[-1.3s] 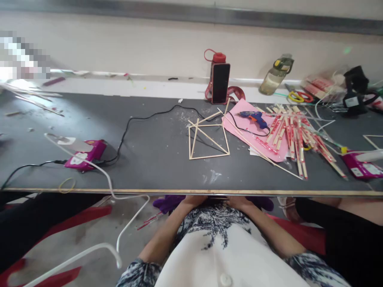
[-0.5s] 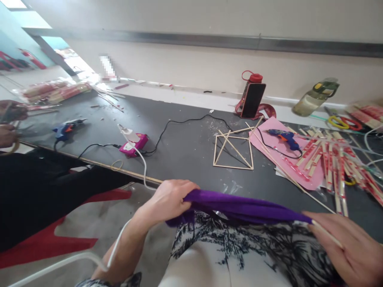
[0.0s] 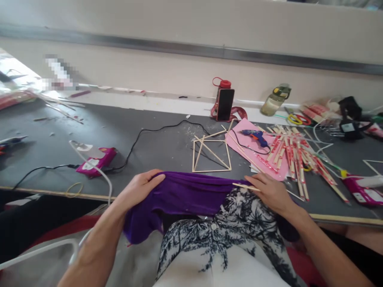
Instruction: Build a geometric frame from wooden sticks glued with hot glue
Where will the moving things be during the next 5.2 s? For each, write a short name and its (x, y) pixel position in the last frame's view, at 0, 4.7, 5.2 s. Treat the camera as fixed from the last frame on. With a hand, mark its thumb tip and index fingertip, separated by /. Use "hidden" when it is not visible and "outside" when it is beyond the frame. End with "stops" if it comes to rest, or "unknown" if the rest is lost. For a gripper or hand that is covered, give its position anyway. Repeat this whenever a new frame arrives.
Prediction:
purple cloth: (183, 197) (125, 249) (179, 191)
wooden stick: (247, 187) (293, 215) (220, 201)
right hand: (251, 186)/(246, 177) (245, 203)/(241, 204) (220, 193)/(213, 185)

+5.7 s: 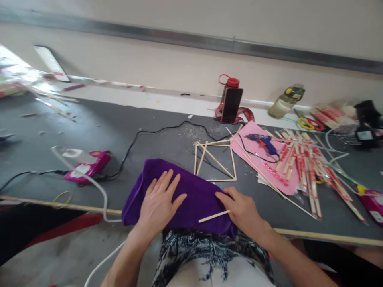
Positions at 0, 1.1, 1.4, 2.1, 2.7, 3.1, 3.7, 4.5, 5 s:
purple cloth: (183, 199) (175, 195) (184, 198) stops
wooden stick: (218, 214) (221, 206) (240, 178) (228, 156) (251, 161) (243, 158) (220, 150) stops
left hand: (183, 193)/(180, 176) (181, 120)/(182, 115) (233, 164)/(240, 150) (228, 152)/(230, 152) (187, 123)/(193, 124) (198, 136)/(197, 137) (198, 147)/(201, 143) (208, 150)/(210, 146) (211, 148)/(212, 144)
right hand: (225, 200)/(215, 194) (222, 196)/(220, 180) (238, 172)/(229, 167) (252, 171)/(246, 166) (269, 183)/(266, 182) (260, 175)/(255, 174) (241, 165)/(235, 160) (234, 164)/(230, 162) (233, 164)/(228, 164)

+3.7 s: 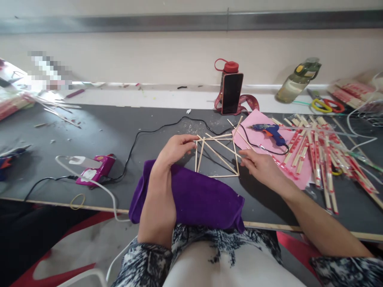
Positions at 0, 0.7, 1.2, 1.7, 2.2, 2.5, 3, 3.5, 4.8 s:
wooden stick: (221, 145) (219, 147) (219, 146) (220, 149) (221, 152) (224, 150) (224, 149) (223, 151) (223, 155)
left hand: (196, 145)/(201, 140) (207, 147)/(209, 142) (211, 145)/(212, 140) (212, 143)/(212, 142) (211, 141)/(213, 139) (214, 143)/(216, 138) (216, 143)/(219, 139) (216, 143)/(218, 139) (209, 142)/(214, 140)
right hand: (244, 160)/(238, 155) (237, 159)/(233, 157) (236, 160)/(231, 159) (236, 161)/(230, 160) (240, 161)/(233, 160) (242, 161)/(235, 159) (241, 160)/(234, 158) (240, 162)/(233, 160) (240, 166)/(233, 161)

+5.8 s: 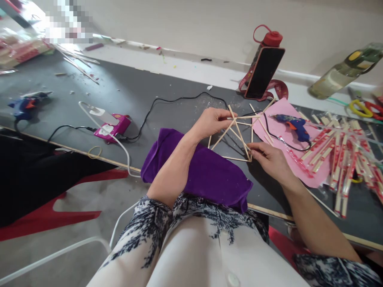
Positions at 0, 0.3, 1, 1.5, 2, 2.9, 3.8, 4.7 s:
wooden stick: (240, 139) (234, 142) (238, 133) (240, 133) (240, 134) (235, 141) (243, 134) (241, 130)
left hand: (236, 122)/(237, 119) (235, 122)/(236, 119) (236, 120)/(235, 116) (236, 119)/(239, 116) (236, 119)/(237, 116) (236, 122)/(236, 117) (232, 118)/(235, 115) (227, 118)/(225, 116)
right hand: (252, 152)/(246, 147) (253, 151)/(247, 146) (256, 146)/(249, 142) (256, 146)/(249, 142) (255, 146)/(249, 142) (254, 151)/(249, 145) (262, 149)/(256, 146) (262, 145)/(255, 143)

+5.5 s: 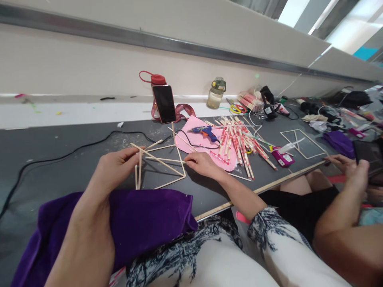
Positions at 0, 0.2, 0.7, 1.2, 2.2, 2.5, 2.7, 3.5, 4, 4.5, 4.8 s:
purple cloth: (119, 229) (119, 229) (119, 229) (119, 229) (119, 229) (119, 229) (119, 229) (119, 229) (119, 229) (115, 238) (117, 235)
wooden stick: (164, 159) (165, 160) (164, 158) (163, 159) (169, 158) (169, 158) (169, 159) (169, 162) (169, 169) (174, 171) (174, 172)
left hand: (141, 156)/(143, 151) (140, 156)/(143, 152) (139, 156)/(142, 150) (141, 155)/(144, 151) (144, 160)/(153, 151) stops
right hand: (188, 162)/(183, 163) (188, 163)/(183, 164) (189, 161)/(184, 163) (189, 162)/(184, 163) (190, 163)/(186, 163) (190, 163)/(187, 164) (190, 163)/(187, 163) (191, 167)/(188, 167) (182, 191)/(182, 183) (153, 227)/(141, 225) (155, 232)/(143, 225)

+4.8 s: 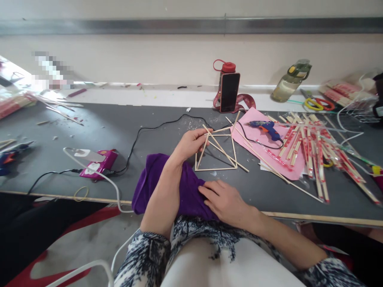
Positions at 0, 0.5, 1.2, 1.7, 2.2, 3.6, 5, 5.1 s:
wooden stick: (229, 156) (224, 153) (224, 146) (217, 145) (218, 146) stops
left hand: (207, 138)/(213, 132) (207, 138)/(214, 131) (206, 137)/(213, 131) (197, 132)/(201, 128) (198, 134)/(200, 123) (208, 134)/(212, 129) (200, 137)/(209, 130) (198, 136)/(206, 129)
right hand: (207, 200)/(199, 190) (237, 178)/(234, 174) (242, 163)/(239, 161) (239, 161)/(235, 161) stops

